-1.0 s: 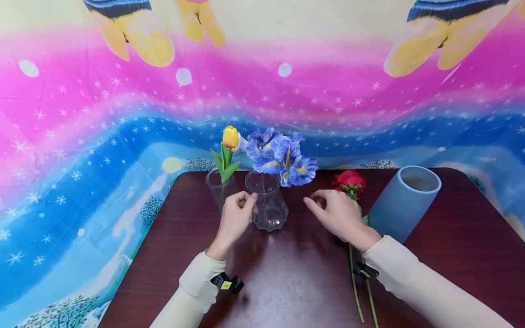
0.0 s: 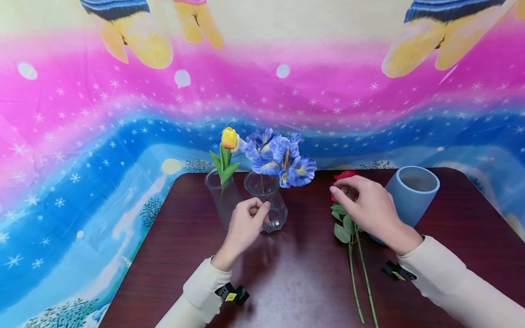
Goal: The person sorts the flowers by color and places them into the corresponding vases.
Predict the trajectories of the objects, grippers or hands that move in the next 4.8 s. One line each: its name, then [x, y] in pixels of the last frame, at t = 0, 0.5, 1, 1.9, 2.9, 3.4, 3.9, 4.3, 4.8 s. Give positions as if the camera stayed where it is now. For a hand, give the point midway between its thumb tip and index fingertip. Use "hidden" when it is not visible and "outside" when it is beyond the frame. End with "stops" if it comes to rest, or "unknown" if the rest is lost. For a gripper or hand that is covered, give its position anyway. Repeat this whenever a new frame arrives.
red rose with shorter stem: [350, 241] [350, 241] [350, 241] [350, 241] [350, 241] [349, 239] [349, 238] [345, 226] [338, 224]
left hand: [271, 210] [281, 215] [295, 216] [314, 224] [341, 243] [357, 263] [351, 261] [343, 244] [341, 240]
right hand: [336, 188] [368, 170] [400, 161] [423, 167] [427, 177] stops

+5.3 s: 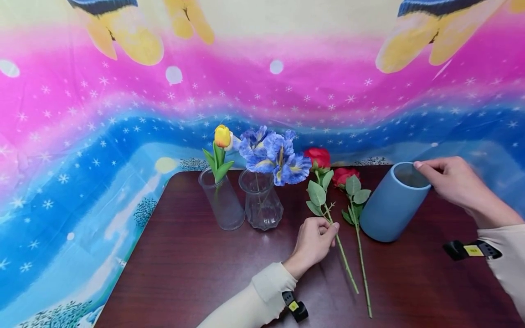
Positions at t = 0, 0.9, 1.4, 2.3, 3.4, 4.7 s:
red rose with shorter stem: [329, 214] [336, 195] [332, 180] [329, 156] [327, 119] [373, 124]
left hand: [341, 232] [354, 216] [357, 203] [364, 182] [368, 146] [399, 157]

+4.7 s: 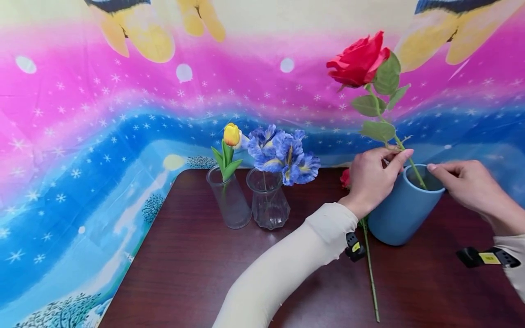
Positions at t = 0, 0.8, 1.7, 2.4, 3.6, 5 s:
red rose with shorter stem: [386, 125] [410, 134] [412, 143] [413, 151] [419, 160] [420, 165]
left hand: [412, 159] [425, 172] [418, 183] [418, 185] [420, 183] [392, 182]

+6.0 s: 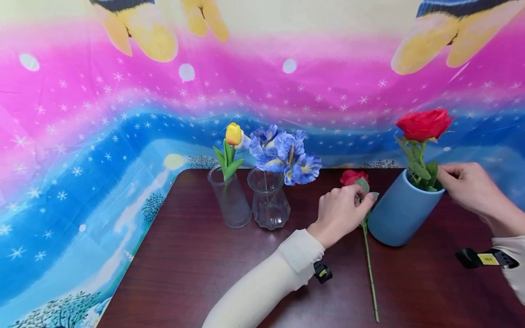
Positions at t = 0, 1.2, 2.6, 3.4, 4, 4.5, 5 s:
red rose with longer stem: [367, 243] [367, 243] [367, 243] [366, 241] [366, 238] [365, 228] [365, 220]
left hand: [374, 197] [365, 226] [371, 249] [374, 250] [374, 248] [374, 240] [376, 235]

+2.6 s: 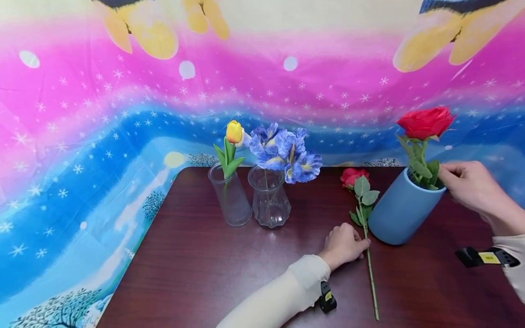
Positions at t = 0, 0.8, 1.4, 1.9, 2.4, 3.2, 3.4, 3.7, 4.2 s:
red rose with longer stem: [367, 240] [366, 240] [366, 237] [366, 226] [366, 218] [362, 206] [361, 203] [362, 197] [361, 187]
left hand: [371, 247] [374, 249] [374, 247] [374, 238] [377, 234] [376, 227] [377, 224] [379, 221] [380, 213]

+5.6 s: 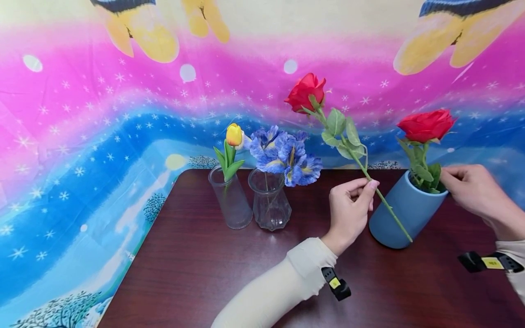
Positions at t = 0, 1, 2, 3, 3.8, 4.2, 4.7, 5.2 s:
red rose with longer stem: [354, 158] [351, 133] [345, 107] [369, 117] [378, 120] [378, 111] [398, 126] [408, 139]
left hand: [383, 183] [387, 161] [388, 138] [403, 149] [409, 156] [409, 153] [417, 166] [422, 169]

